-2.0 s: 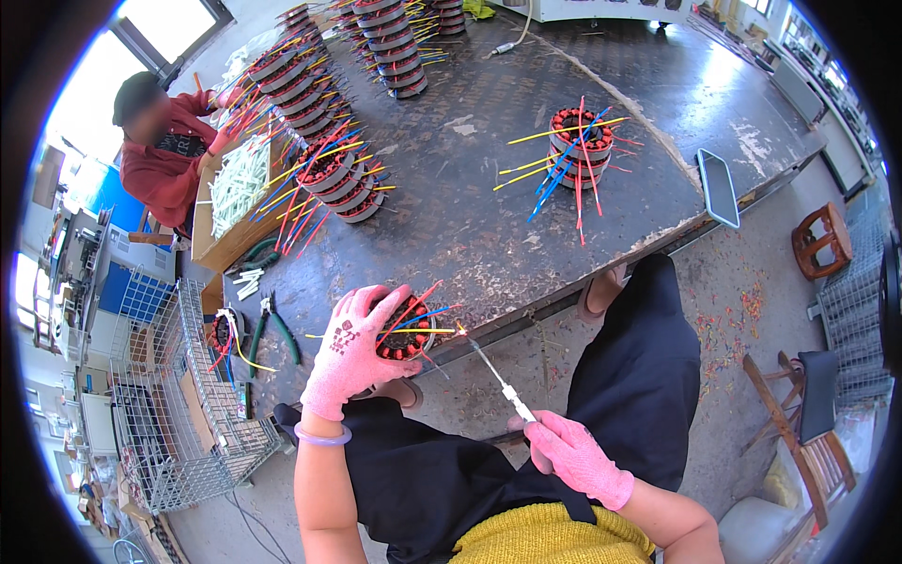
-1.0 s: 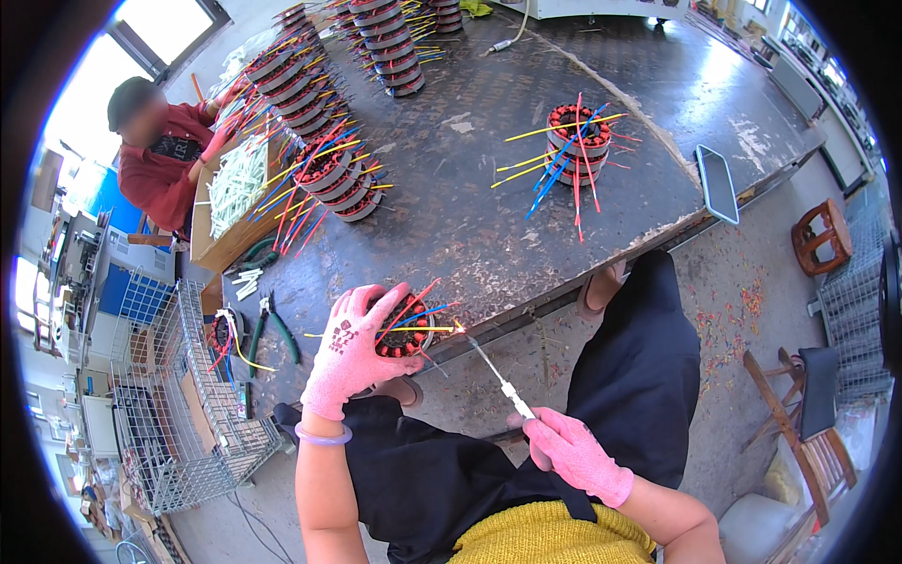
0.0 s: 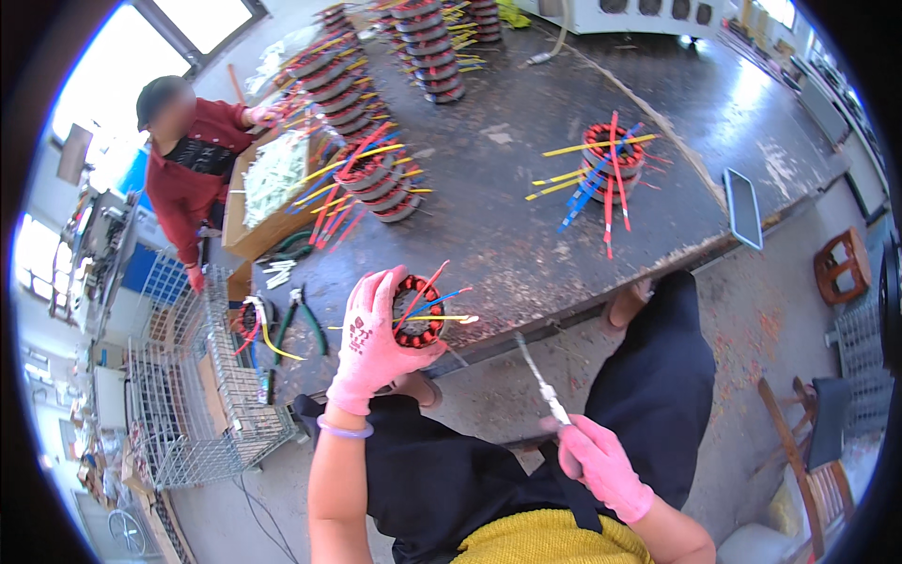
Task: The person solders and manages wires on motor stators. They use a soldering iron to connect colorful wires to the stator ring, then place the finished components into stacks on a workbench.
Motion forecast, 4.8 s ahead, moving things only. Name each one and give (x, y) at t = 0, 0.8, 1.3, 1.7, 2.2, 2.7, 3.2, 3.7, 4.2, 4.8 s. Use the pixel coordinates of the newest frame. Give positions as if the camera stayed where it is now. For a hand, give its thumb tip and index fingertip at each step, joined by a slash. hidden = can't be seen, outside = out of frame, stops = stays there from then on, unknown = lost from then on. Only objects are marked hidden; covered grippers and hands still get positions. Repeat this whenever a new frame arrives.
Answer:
stator ring with red coils and colored wires: (411, 312) (388, 315) (379, 302) (385, 301) (389, 300) (389, 302) (390, 302) (389, 302) (394, 303) (405, 311)
soldering torch with thin metal nozzle: (555, 406) (581, 403) (551, 416) (540, 417) (540, 414) (539, 416) (538, 413) (538, 413) (558, 406) (561, 410)
left hand: (437, 345)/(404, 267) (438, 343)/(340, 274) (420, 319)/(348, 265) (417, 317)/(356, 269) (420, 321)/(359, 267) (423, 319)/(358, 268) (420, 321)/(362, 268) (420, 320)/(360, 269) (432, 337)/(366, 256) (444, 353)/(392, 261)
right hand: (567, 429)/(545, 425) (594, 419)/(570, 433) (565, 448)/(538, 439) (555, 447)/(527, 440) (554, 445)/(527, 438) (554, 446)/(527, 439) (554, 446)/(527, 438) (551, 446)/(526, 436) (571, 439)/(545, 427) (571, 439)/(547, 428)

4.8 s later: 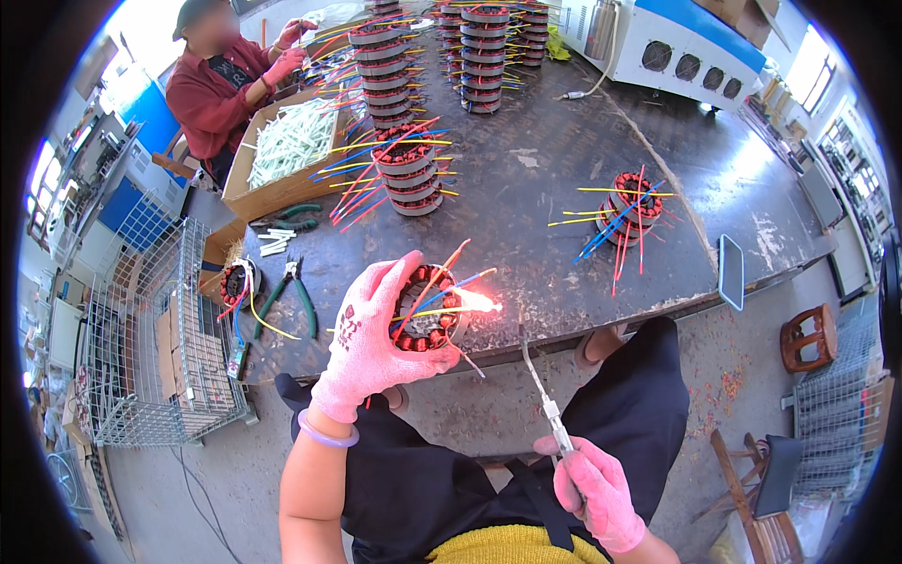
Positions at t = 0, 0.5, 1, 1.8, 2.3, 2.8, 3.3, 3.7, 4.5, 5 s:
stator ring with red coils and colored wires: (420, 309) (420, 321) (426, 331) stops
soldering torch with thin metal nozzle: (558, 427) (569, 423) (580, 418) (578, 419) (532, 429) (525, 428) stops
left hand: (451, 358)/(417, 255) (436, 365)/(427, 275) (441, 378)/(437, 282) (439, 376)/(439, 285) (430, 367)/(436, 283) stops
right hand: (568, 455)/(540, 443) (579, 448)/(555, 438) (586, 441)/(568, 450) (584, 443)/(562, 438) (541, 451)/(520, 444) (534, 451)/(513, 446) stops

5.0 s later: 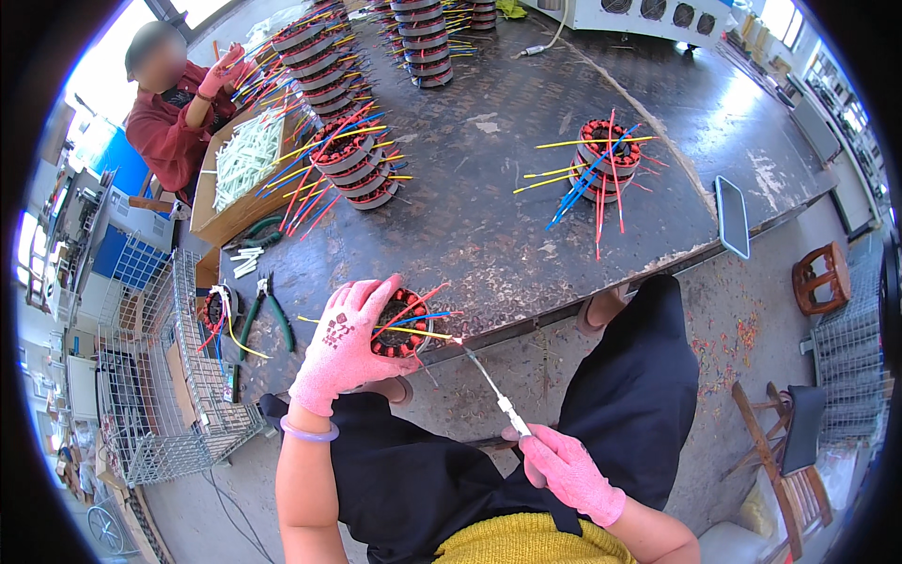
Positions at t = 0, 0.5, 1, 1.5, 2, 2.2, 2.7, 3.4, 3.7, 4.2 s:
soldering torch with thin metal nozzle: (514, 417) (514, 417) (513, 417) (513, 417) (512, 417) (510, 416) (527, 409) (564, 396) (531, 413) (520, 413)
right hand: (525, 443)/(505, 438) (526, 444)/(506, 439) (525, 443)/(505, 440) (523, 442)/(504, 438) (524, 442)/(503, 440) (523, 442)/(503, 438) (538, 435)/(516, 427) (574, 426)/(556, 411) (543, 438)/(522, 429) (534, 439)/(513, 433)

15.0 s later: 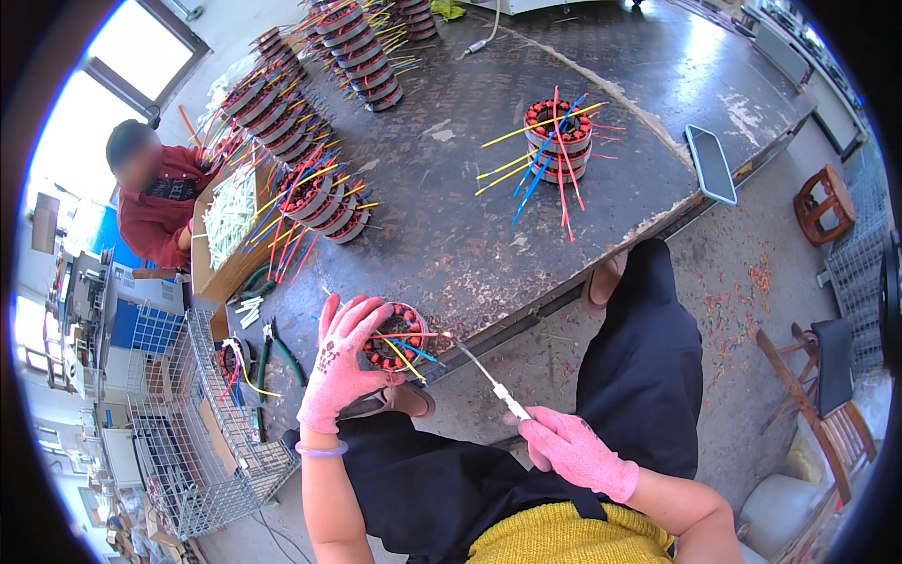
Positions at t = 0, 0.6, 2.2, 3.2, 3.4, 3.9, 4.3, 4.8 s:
stator ring with red coils and colored wires: (393, 337) (393, 336) (314, 323) (361, 312) (371, 325) stops
soldering torch with thin metal nozzle: (510, 402) (510, 402) (612, 371) (582, 373) (562, 382) (554, 379) stops
left hand: (398, 378)/(390, 308) (398, 378)/(389, 306) (356, 371)/(295, 287) (365, 346)/(357, 284) (349, 338)/(359, 299) (340, 343)/(382, 306) (347, 343)/(382, 314) (347, 336)/(381, 319)
right hand: (525, 424)/(508, 426) (525, 424)/(508, 427) (629, 389)/(625, 425) (599, 398)/(575, 409) (581, 403)/(555, 413) (572, 403)/(543, 402) (571, 406)/(547, 402) (563, 408)/(541, 398)

